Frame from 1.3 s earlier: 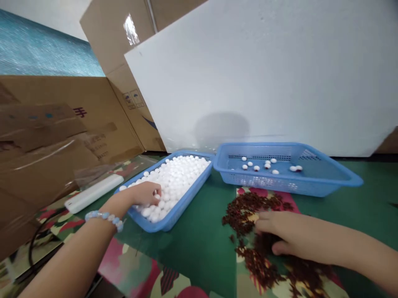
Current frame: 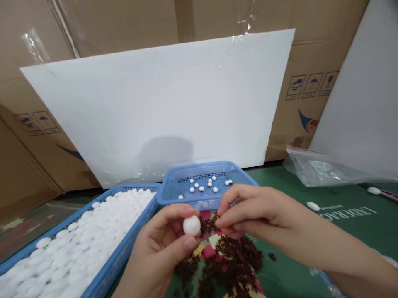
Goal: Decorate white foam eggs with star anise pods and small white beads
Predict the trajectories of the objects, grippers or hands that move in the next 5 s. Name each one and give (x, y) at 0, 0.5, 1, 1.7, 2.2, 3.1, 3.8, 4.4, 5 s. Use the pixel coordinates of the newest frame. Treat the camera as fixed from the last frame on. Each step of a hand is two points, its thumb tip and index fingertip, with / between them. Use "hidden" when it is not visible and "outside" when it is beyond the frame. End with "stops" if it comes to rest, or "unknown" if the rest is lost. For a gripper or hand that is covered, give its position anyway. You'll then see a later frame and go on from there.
white foam egg: (192, 225) (204, 250) (202, 254) (203, 260) (203, 260) (193, 248) (189, 227) (195, 250) (194, 254)
small brown star anise pod: hidden (216, 249) (217, 259) (217, 263) (214, 258) (204, 246) (207, 233) (206, 245) (206, 247)
left hand: (207, 229)/(193, 214) (216, 261)/(206, 236) (211, 264)/(202, 244) (217, 278)/(206, 258) (219, 273)/(206, 261) (207, 256)/(196, 245) (188, 223)/(187, 217) (209, 262)/(200, 240) (204, 259)/(193, 239)
right hand: (233, 222)/(214, 239) (223, 263)/(222, 253) (218, 263)/(220, 241) (214, 261)/(225, 245) (210, 252)/(216, 261) (211, 240)/(210, 267) (213, 229)/(206, 244) (208, 243)/(210, 260) (207, 245)/(209, 264)

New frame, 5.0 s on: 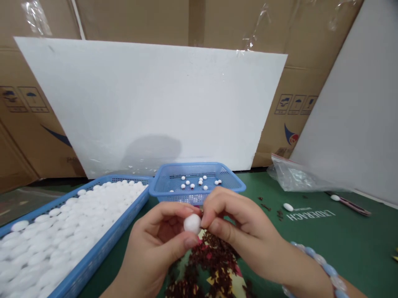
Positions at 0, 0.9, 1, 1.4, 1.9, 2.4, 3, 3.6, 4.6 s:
white foam egg: (192, 224) (191, 236) (191, 236) (194, 238) (194, 237) (196, 224) (186, 227) (197, 233) (231, 178)
small brown star anise pod: (202, 220) (201, 237) (201, 237) hidden hidden hidden (198, 225) hidden hidden
left hand: (200, 230)/(192, 212) (200, 246)/(196, 234) (200, 243)/(196, 233) (204, 248)/(202, 244) (205, 247)/(206, 243) (201, 226)/(201, 221) (198, 240)/(186, 221) (195, 230)/(199, 234) (186, 215)/(166, 232)
right hand: (203, 219)/(204, 233) (201, 227)/(205, 243) (200, 228)/(204, 244) (203, 230)/(205, 246) (206, 226)/(205, 251) (208, 219)/(206, 238) (196, 227)/(194, 228) (209, 228)/(204, 242) (249, 197)/(257, 200)

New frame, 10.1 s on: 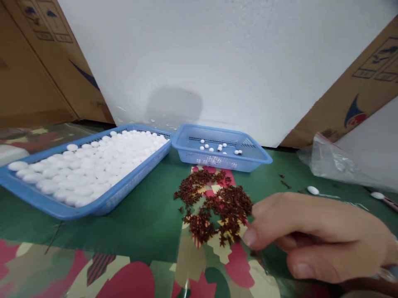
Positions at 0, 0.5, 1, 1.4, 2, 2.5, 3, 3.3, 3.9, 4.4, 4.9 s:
white foam egg: hidden hidden hidden (207, 148) (220, 109) (229, 104) (238, 112) (240, 109) (250, 104) (257, 110) (258, 113)
small brown star anise pod: hidden hidden hidden hidden hidden (254, 128) (253, 117) (256, 111) (273, 98) (284, 104) (278, 110)
right hand: (278, 264)/(225, 244) (294, 237)/(240, 233) (265, 183)/(251, 184) (240, 150)/(239, 148) (237, 146)/(230, 150) (249, 133)/(253, 125) (252, 121)/(259, 105) (255, 117)/(261, 105) (269, 110)/(291, 81) (278, 111)/(293, 88) (274, 114)/(282, 98)

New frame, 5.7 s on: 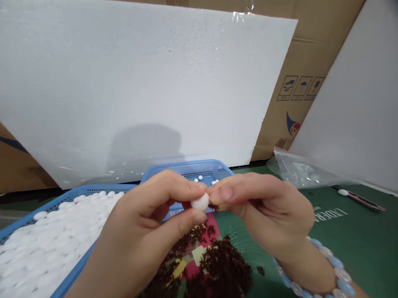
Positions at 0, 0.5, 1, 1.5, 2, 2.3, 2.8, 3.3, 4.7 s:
white foam egg: (200, 202) (201, 209) (199, 214) (207, 209) (190, 189) (195, 193) (199, 194) (206, 212) hidden
small brown star anise pod: (214, 206) (211, 213) (208, 213) (214, 206) (209, 203) (206, 200) (208, 198) hidden hidden
left hand: (199, 211)/(211, 202) (205, 219)/(213, 220) (199, 218)/(201, 224) (210, 211)/(209, 213) (192, 199)/(200, 188) (193, 200)/(199, 197) (188, 203)/(203, 201) (204, 219)/(219, 234) unknown
right hand: (221, 198)/(218, 208) (217, 198)/(223, 220) (203, 203)/(202, 214) (205, 193)/(207, 205) (208, 193)/(201, 198) (203, 202)/(204, 210) (200, 199)/(214, 209) (200, 215)/(209, 207) unknown

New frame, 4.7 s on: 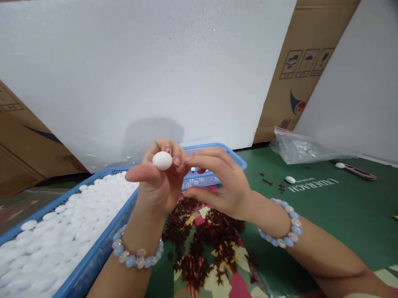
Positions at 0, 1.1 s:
white foam egg: (162, 161) (198, 158)
right hand: (184, 193)/(183, 171) (199, 171)/(194, 163)

